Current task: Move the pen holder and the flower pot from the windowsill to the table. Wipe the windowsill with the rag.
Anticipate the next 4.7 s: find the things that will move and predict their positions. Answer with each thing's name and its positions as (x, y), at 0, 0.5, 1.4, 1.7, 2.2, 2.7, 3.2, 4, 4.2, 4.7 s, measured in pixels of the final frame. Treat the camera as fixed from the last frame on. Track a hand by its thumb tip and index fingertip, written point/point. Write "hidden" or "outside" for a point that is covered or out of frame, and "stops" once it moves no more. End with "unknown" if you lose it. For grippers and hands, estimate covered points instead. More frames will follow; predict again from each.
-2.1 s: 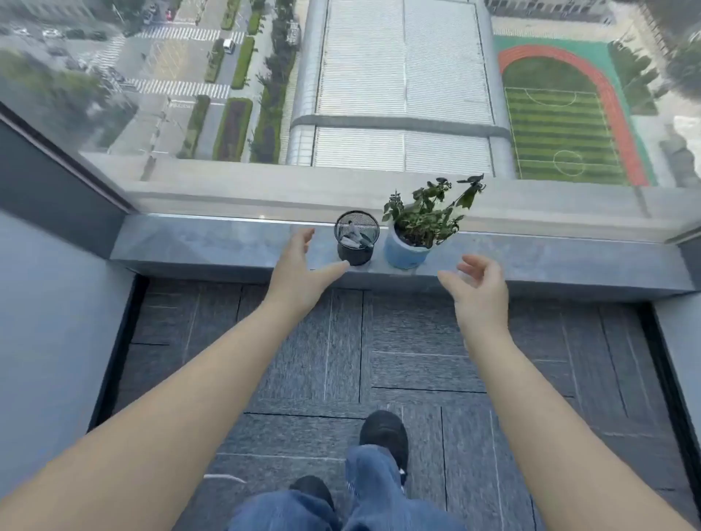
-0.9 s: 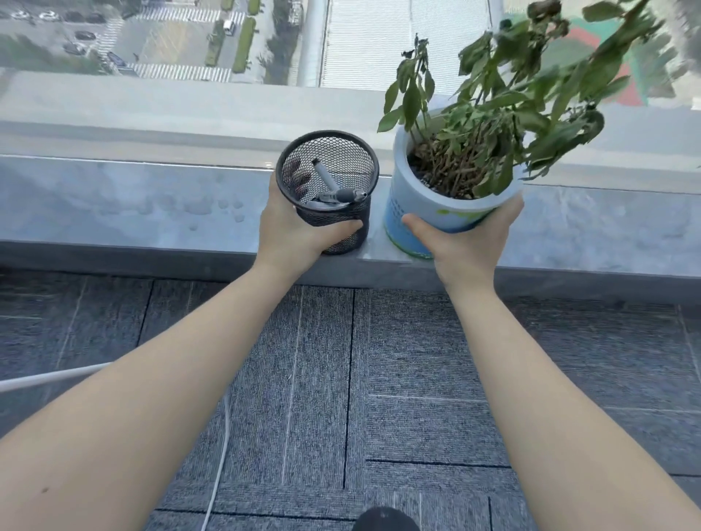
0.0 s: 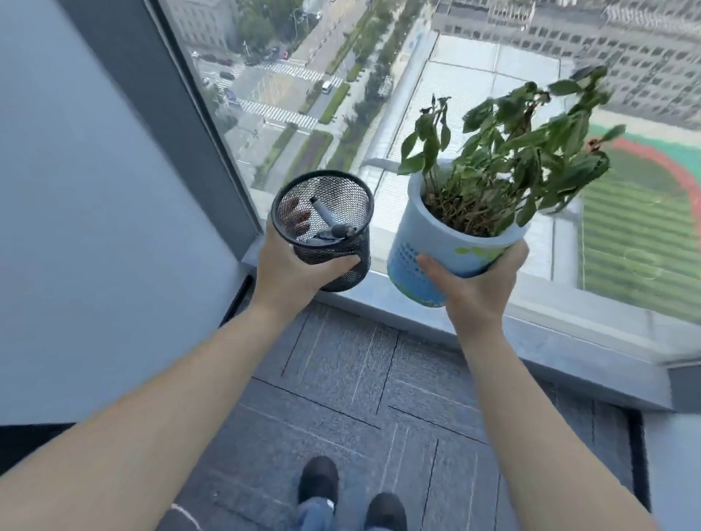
blue flower pot with green plant: (451, 239) (82, 493) hidden hidden hidden hidden hidden hidden hidden hidden

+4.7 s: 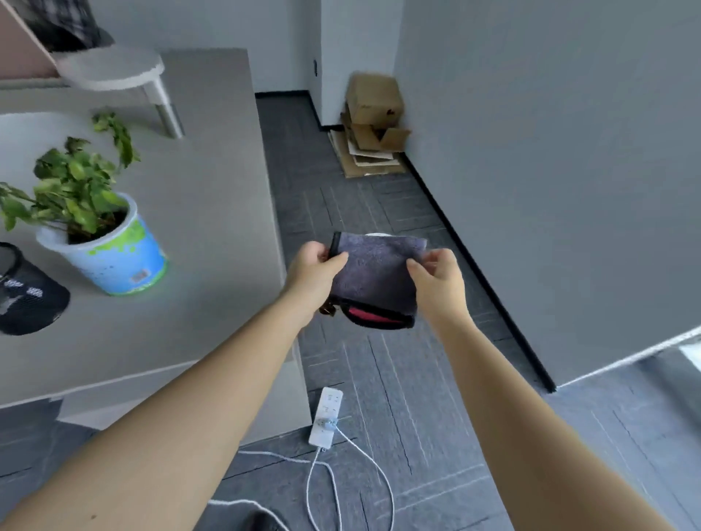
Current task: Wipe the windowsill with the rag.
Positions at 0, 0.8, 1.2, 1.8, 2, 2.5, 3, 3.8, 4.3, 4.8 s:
gray and pink folded rag: (376, 278) outside outside outside outside outside outside outside outside outside
left hand: (345, 251)/(339, 258) outside outside outside outside outside outside outside/(700, 367) (683, 361)/(681, 352) (677, 354)/(677, 347)
right hand: (412, 257)/(416, 257) outside outside outside outside outside outside outside outside (694, 357)/(698, 348)

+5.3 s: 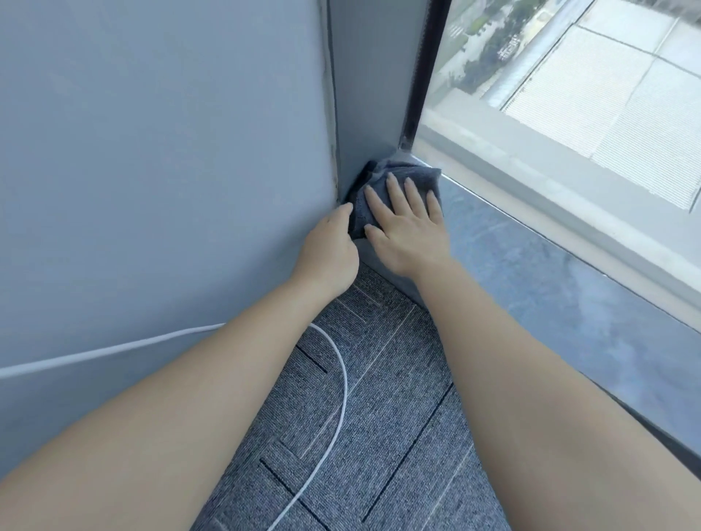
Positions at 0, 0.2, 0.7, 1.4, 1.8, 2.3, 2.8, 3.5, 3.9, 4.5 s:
gray and pink folded rag: (396, 195) (412, 207) (558, 276) (617, 333) outside (695, 400) outside outside outside outside
left hand: (339, 233)/(344, 199) (356, 230)/(360, 198) (441, 251)/(444, 226) (519, 296)/(528, 270) (573, 338)/(580, 310) (578, 346)/(582, 310) (612, 388)/(621, 347) outside outside outside
right hand: (368, 220)/(367, 181) (384, 221)/(388, 186) (522, 284)/(548, 249) (575, 328)/(598, 290) (676, 380)/outside (644, 395)/(666, 349) (670, 407)/(697, 365) outside outside outside

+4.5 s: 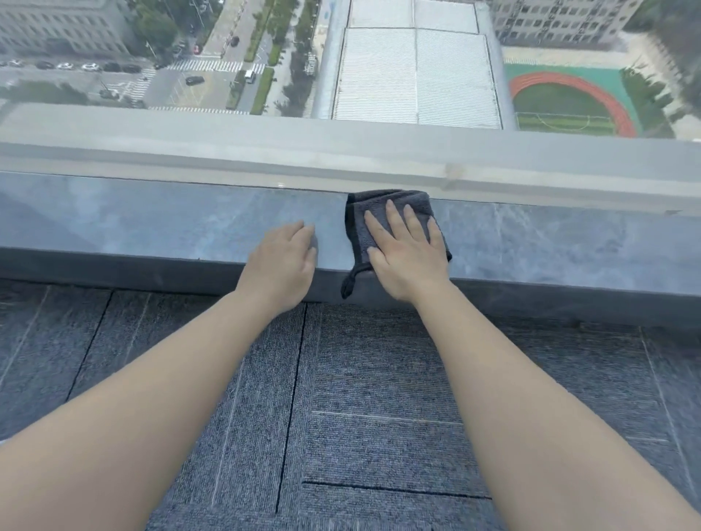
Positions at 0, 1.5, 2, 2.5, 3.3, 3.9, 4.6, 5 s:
gray and pink folded rag: (394, 232) (506, 239) (611, 245) (635, 245) outside outside outside outside
left hand: (312, 246)/(309, 233) (446, 241)/(444, 220) (535, 231)/(505, 222) (569, 261)/(541, 237) (660, 268)/(630, 244) outside outside outside
right hand: (371, 243)/(367, 207) (482, 252)/(479, 214) (586, 257)/(581, 219) (615, 256)/(597, 218) outside outside outside outside

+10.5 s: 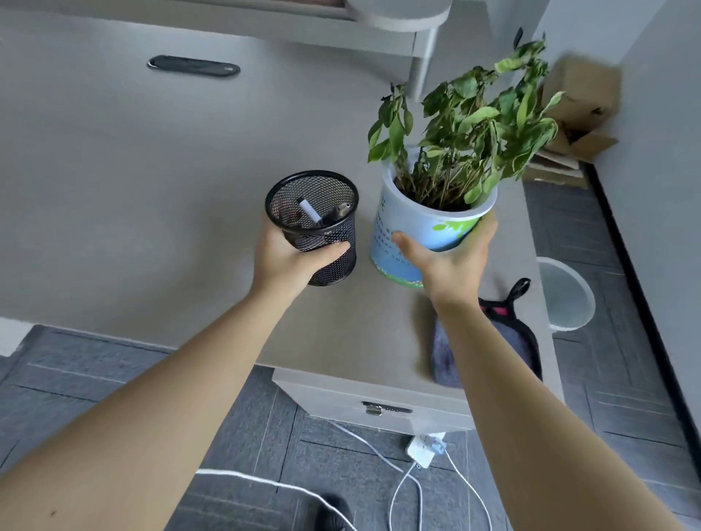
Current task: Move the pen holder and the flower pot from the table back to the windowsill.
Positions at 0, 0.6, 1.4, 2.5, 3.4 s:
black mesh pen holder: (314, 226) outside hidden hidden outside
blue flower pot with green plant: (429, 228) outside hidden hidden outside
left hand: (346, 241)/(317, 215) outside unknown
right hand: (393, 236)/(458, 201) outside unknown

